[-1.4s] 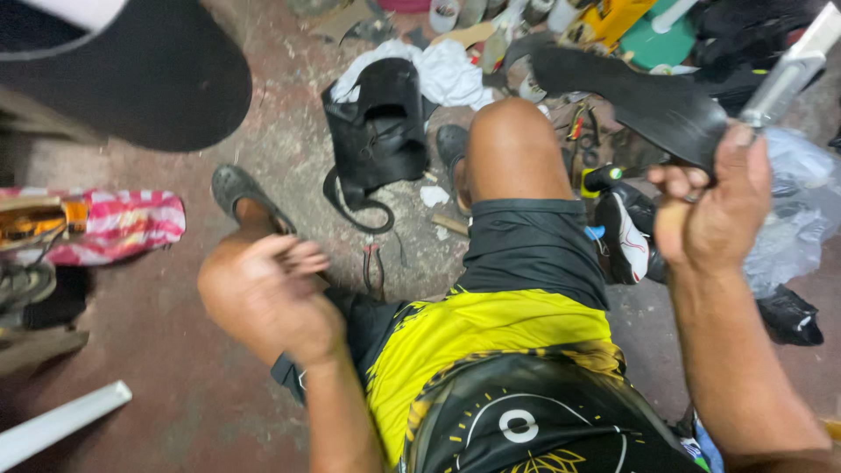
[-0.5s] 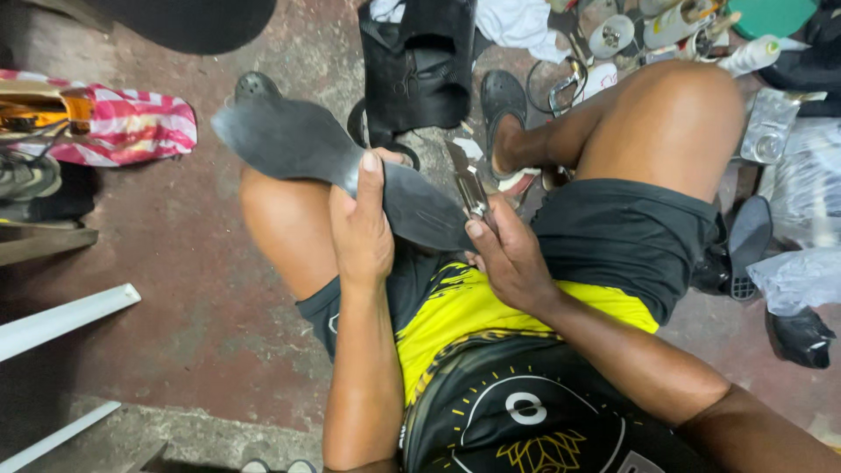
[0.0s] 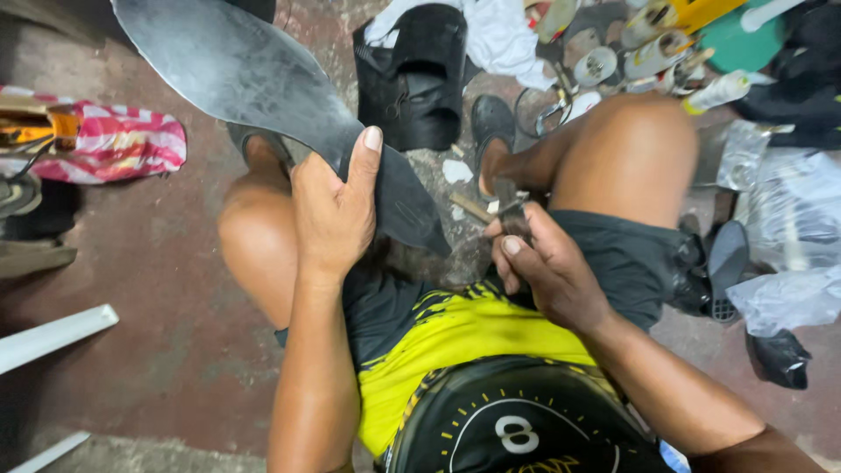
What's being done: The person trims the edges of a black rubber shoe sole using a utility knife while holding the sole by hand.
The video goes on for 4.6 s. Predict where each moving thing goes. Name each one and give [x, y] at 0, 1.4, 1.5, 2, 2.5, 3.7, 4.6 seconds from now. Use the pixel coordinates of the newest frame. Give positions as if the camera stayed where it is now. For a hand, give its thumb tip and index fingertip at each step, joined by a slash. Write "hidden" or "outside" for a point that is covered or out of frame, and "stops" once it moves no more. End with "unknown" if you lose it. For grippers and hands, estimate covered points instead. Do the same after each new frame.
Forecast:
black rubber shoe sole: [309, 116] [361, 159] [356, 164] [365, 161] [368, 163] [360, 161] [361, 160]
metal utility knife: [513, 221] [458, 214] [453, 212] [448, 208] [451, 209] [461, 211] [464, 222]
left hand: [370, 132]/[366, 156] [440, 204]/[433, 168] [437, 202]/[426, 168] [435, 207]/[430, 175] [438, 218]/[421, 153] [434, 207]/[420, 161] [436, 210]/[427, 174]
right hand: [507, 242]/[490, 233] [480, 217]/[463, 217] [480, 221]/[477, 202] [471, 242]/[466, 215] [464, 247]/[471, 224] [474, 243]/[476, 216] [466, 250]/[484, 224]

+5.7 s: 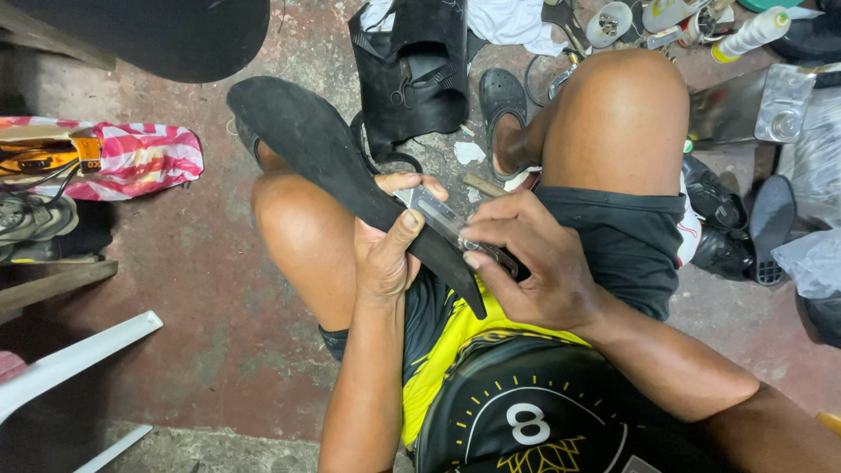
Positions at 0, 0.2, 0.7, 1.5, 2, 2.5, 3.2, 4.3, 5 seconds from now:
black rubber shoe sole: [344, 177] [348, 176] [351, 173] [361, 174] [368, 173] [380, 175] [406, 189] [356, 187] [342, 219]
metal utility knife: [455, 229] [457, 231] [459, 237] [456, 237] [457, 239] [465, 240] [478, 253] [482, 219] [454, 233]
left hand: [419, 217]/[413, 182] [424, 221]/[419, 185] [424, 221]/[421, 186] [422, 217]/[422, 179] [435, 219]/[436, 183] [447, 220]/[449, 183] [457, 210]/[461, 181] [342, 185]/[394, 172] [380, 251]/[375, 222]
right hand: [474, 257]/[475, 235] [462, 261]/[484, 237] [462, 276]/[474, 242] [470, 266]/[482, 253] [475, 272]/[479, 259] [477, 279]/[496, 257] [491, 270]/[498, 250] [474, 243]/[478, 223] [438, 263]/[447, 227]

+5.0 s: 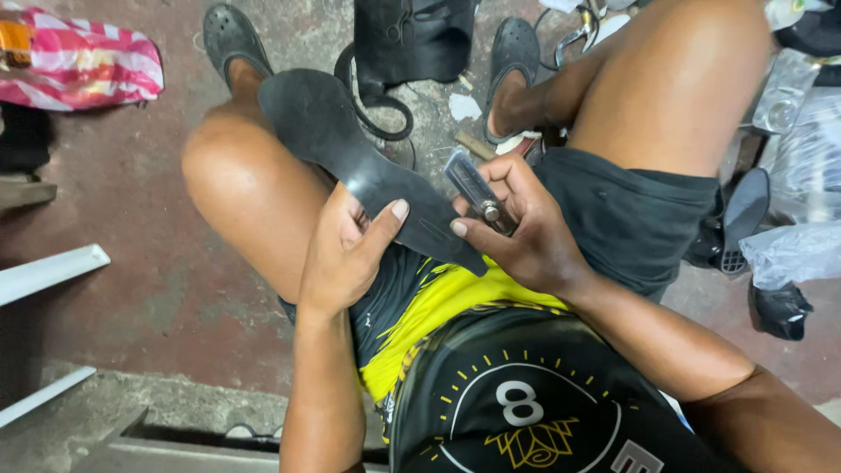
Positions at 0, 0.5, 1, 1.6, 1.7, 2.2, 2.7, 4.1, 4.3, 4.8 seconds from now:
black rubber shoe sole: [361, 166] [330, 106] [394, 87] [376, 96] [370, 98] [364, 101] [363, 105] [347, 63] [362, 43] [351, 82]
metal utility knife: [481, 197] [530, 203] [549, 208] [507, 212] [501, 209] [491, 207] [483, 206] [521, 139] [531, 136] [509, 163]
left hand: [403, 206]/[399, 173] [403, 164]/[396, 140] [470, 149]/[459, 129] [449, 162]/[440, 138] [445, 160]/[435, 136] [437, 162]/[428, 135] [432, 160]/[425, 142] [408, 113]/[400, 84] [426, 102]/[422, 76] [394, 108]/[394, 100]
right hand: [460, 228]/[474, 190] [532, 222]/[535, 191] [566, 239]/[559, 204] [520, 237]/[514, 207] [516, 237]/[510, 203] [504, 232]/[500, 202] [498, 227]/[491, 202] [497, 166]/[505, 138] [491, 171]/[504, 126] [487, 191]/[493, 164]

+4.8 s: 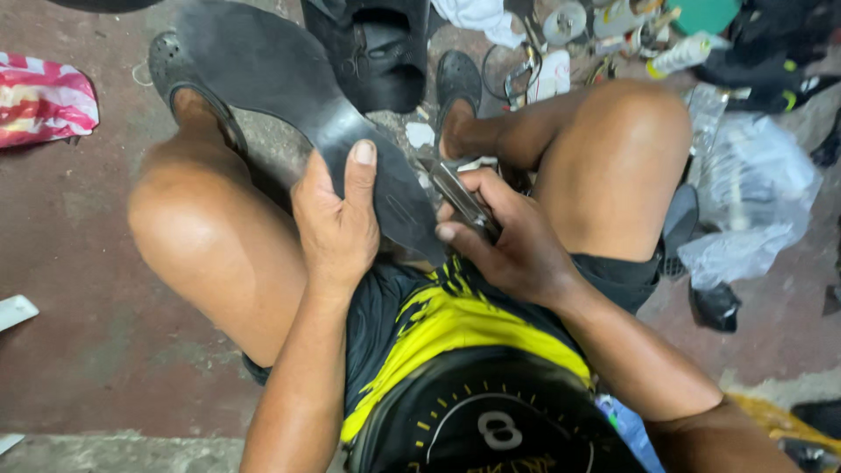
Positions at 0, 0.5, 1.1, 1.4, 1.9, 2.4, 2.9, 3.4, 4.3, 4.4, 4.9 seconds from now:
black rubber shoe sole: [319, 116] [222, 227] [277, 243] [268, 245] [267, 250] [267, 250] [267, 250] [266, 251] [261, 238] stops
metal utility knife: [465, 202] [360, 268] [355, 286] [347, 273] [342, 275] [336, 274] [335, 274] [333, 273] [331, 254] [334, 255] [333, 263]
left hand: [361, 144]/[360, 135] [271, 251]/[265, 233] [321, 275]/[306, 282] [314, 266]/[295, 270] [312, 268]/[292, 280] [308, 267]/[290, 279] [309, 266]/[292, 280] [307, 267]/[291, 274] [306, 259]/[291, 258] stops
right hand: [445, 227]/[450, 202] [380, 282]/[364, 271] [368, 303]/[365, 291] [359, 285]/[359, 272] [354, 285]/[347, 272] [348, 283]/[342, 271] [347, 282]/[340, 269] [344, 281]/[336, 269] [349, 264]/[351, 253] [350, 262]/[353, 253] [356, 277]/[354, 258]

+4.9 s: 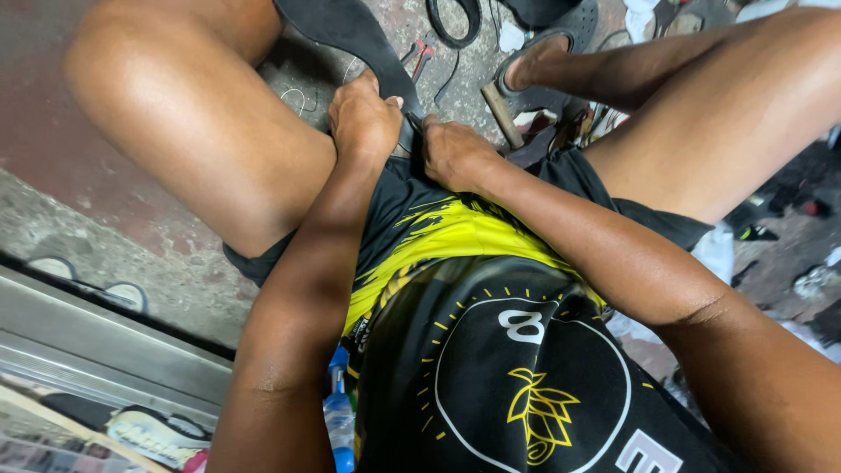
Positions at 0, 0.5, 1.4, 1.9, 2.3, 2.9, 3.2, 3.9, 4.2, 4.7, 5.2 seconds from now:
black rubber shoe sole: [365, 43] [364, 58] [364, 49] [356, 42] [370, 44] [368, 45] [367, 42] [370, 40] [382, 51] [380, 49] [375, 44]
right hand: [432, 155]/[436, 136] [432, 148]/[434, 151] [419, 145]/[425, 141] [423, 147]/[427, 136] [431, 139]/[429, 146] [429, 136]/[429, 141] [429, 143]/[433, 146] [426, 151]/[429, 143] [430, 139]/[427, 145] [427, 137]/[427, 147] [427, 145]/[430, 141]

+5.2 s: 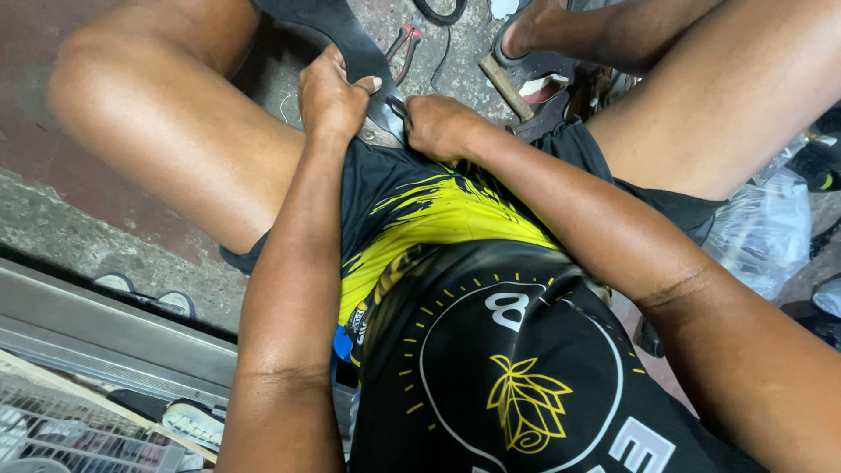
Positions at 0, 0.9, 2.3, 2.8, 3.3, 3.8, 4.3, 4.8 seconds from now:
black rubber shoe sole: [344, 32] [339, 20] [361, 47] [362, 41] [359, 33] [360, 35] [363, 40] [371, 49]
right hand: [413, 128]/[418, 124] [417, 137]/[425, 131] [412, 125]/[414, 140] [411, 117]/[417, 138] [410, 124]/[420, 143] [410, 126]/[420, 145] [424, 136]/[430, 145] [423, 133]/[422, 118]

